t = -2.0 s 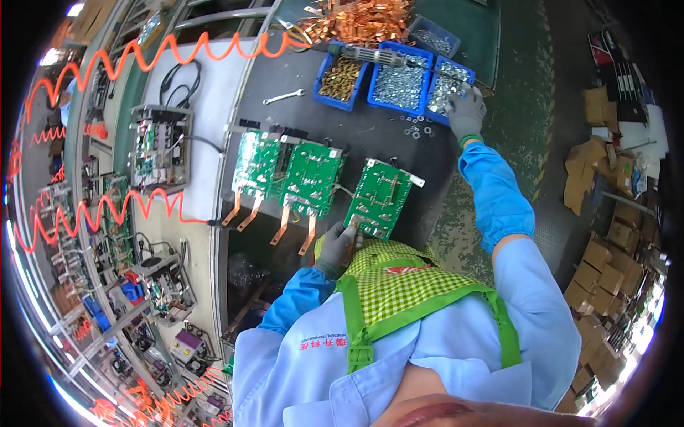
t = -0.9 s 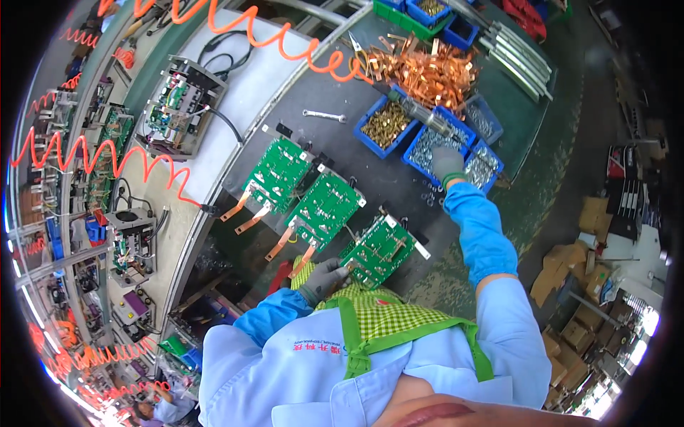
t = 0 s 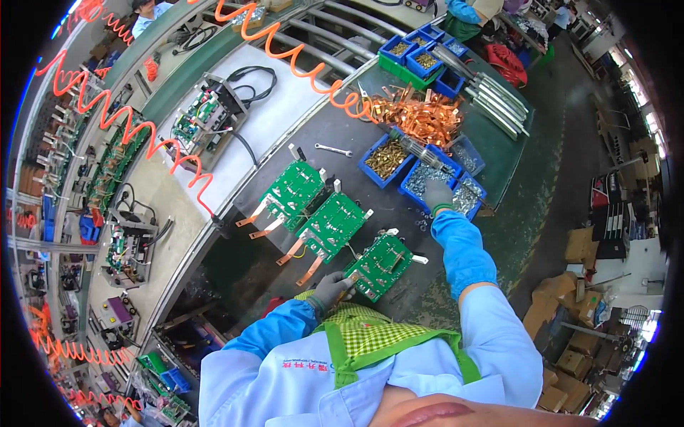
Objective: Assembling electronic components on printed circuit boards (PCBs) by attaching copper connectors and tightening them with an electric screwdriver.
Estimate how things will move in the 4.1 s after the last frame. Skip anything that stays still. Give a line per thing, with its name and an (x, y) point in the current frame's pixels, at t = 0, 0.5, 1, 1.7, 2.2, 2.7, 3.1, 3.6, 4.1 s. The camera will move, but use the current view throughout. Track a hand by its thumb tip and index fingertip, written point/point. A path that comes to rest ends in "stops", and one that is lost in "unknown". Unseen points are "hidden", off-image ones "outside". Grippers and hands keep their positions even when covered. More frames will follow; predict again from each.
green circuit board: (379, 267) (381, 260) (389, 258) stops
right hand: (432, 186)/(431, 186) (399, 251)/(401, 241) (358, 276)/(360, 272) (363, 269)/(363, 263) (360, 279)/(361, 273) stops

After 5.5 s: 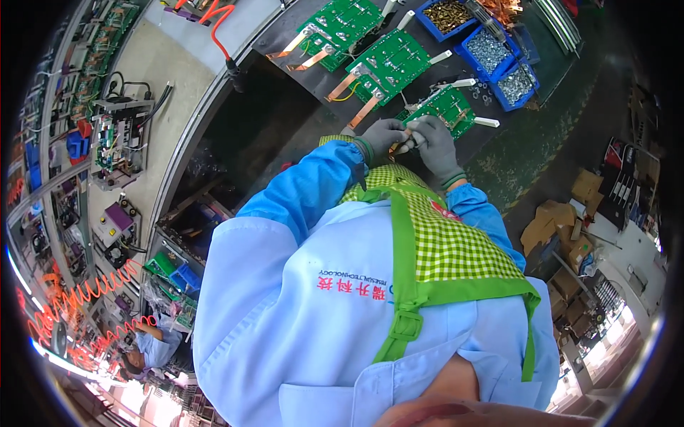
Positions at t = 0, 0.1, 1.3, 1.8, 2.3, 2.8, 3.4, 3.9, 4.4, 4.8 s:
copper connector strip: hidden hidden hidden hidden hidden hidden hidden (439, 106) (451, 169) (457, 181)
left hand: (404, 137)/(407, 136) (403, 137)/(406, 136) (407, 133)/(408, 137) (407, 132)/(406, 136) (407, 133)/(406, 137) (406, 135)/(408, 137) (408, 137)/(409, 138) (377, 154)/(379, 146) (405, 154)/(405, 149) (412, 149)/(411, 141)
right hand: (415, 134)/(412, 125) (415, 134)/(412, 125) (413, 135)/(421, 129) (415, 132)/(415, 126) (413, 132)/(417, 126) (416, 132)/(419, 124) (414, 131)/(417, 124) (445, 116)/(447, 110) (465, 164)/(457, 156) (464, 176)/(447, 170)

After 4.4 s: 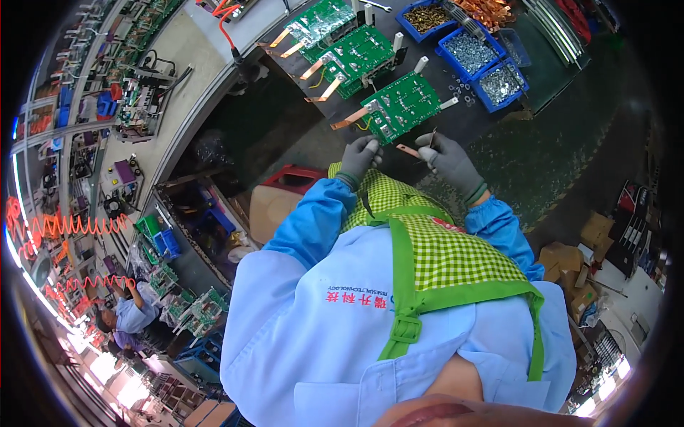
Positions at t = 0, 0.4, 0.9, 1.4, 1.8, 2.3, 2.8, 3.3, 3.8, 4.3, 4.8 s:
copper connector strip: (411, 152) (418, 165) (408, 169) (399, 157) (387, 146) (388, 147) (386, 142) (375, 145) stops
left hand: (374, 143)/(378, 141) (382, 140)/(384, 133) (384, 135)/(388, 131) (387, 137)/(391, 134) (382, 139)/(388, 139) (390, 141)/(391, 143) (392, 143)/(393, 145) (378, 145)/(380, 149) stops
right hand: (425, 145)/(420, 140) (423, 156)/(408, 154) (405, 171)/(397, 174) (396, 161)/(390, 168) (385, 149)/(379, 157) (385, 150)/(377, 157) (388, 157)/(383, 168) (493, 95)/(500, 87) (499, 83)/(500, 78) (467, 58)/(464, 59) (480, 55)/(481, 51)

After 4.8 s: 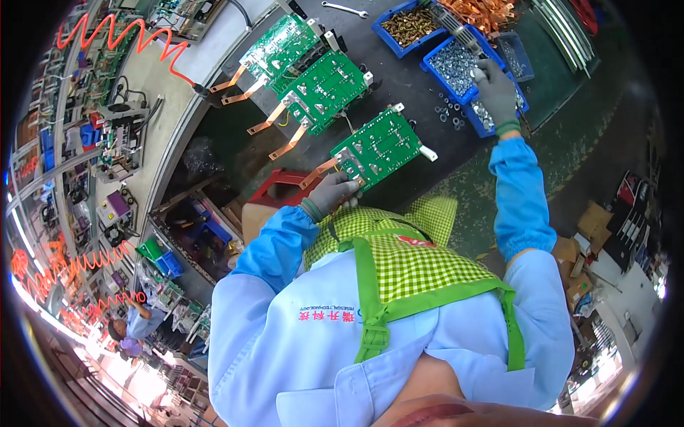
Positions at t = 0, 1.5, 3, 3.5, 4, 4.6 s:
green circuit board: (377, 148) (402, 131) (404, 129) (400, 129) (401, 130) (392, 126)
left hand: (356, 183)/(359, 187) (368, 178)/(370, 182) (369, 177)/(376, 177) (367, 179)/(373, 177) (369, 178)/(375, 178) (364, 174)/(369, 173)
right hand: (476, 73)/(478, 68) (372, 179)/(372, 168) (375, 178)/(373, 170) (369, 178)/(373, 172) stops

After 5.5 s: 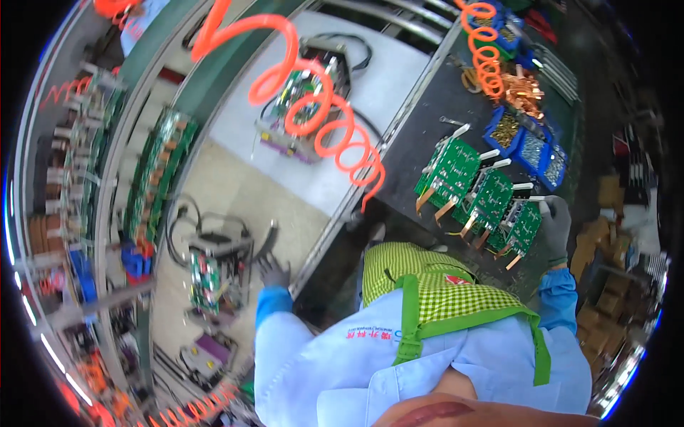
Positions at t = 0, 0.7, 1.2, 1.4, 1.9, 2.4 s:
open welding machine chassis: (219, 275) (243, 205) (314, 89) stops
left hand: (288, 264)/(267, 253) (326, 199)/(303, 189) (349, 193)/(347, 195) (365, 188)/(363, 184) (462, 160)/(456, 171) (437, 130)/(439, 128)
right hand: (548, 207)/(550, 204) (520, 207)/(523, 206) (541, 186)/(544, 183) (554, 172)/(557, 167) (540, 151)/(542, 131) (530, 139)/(530, 119)

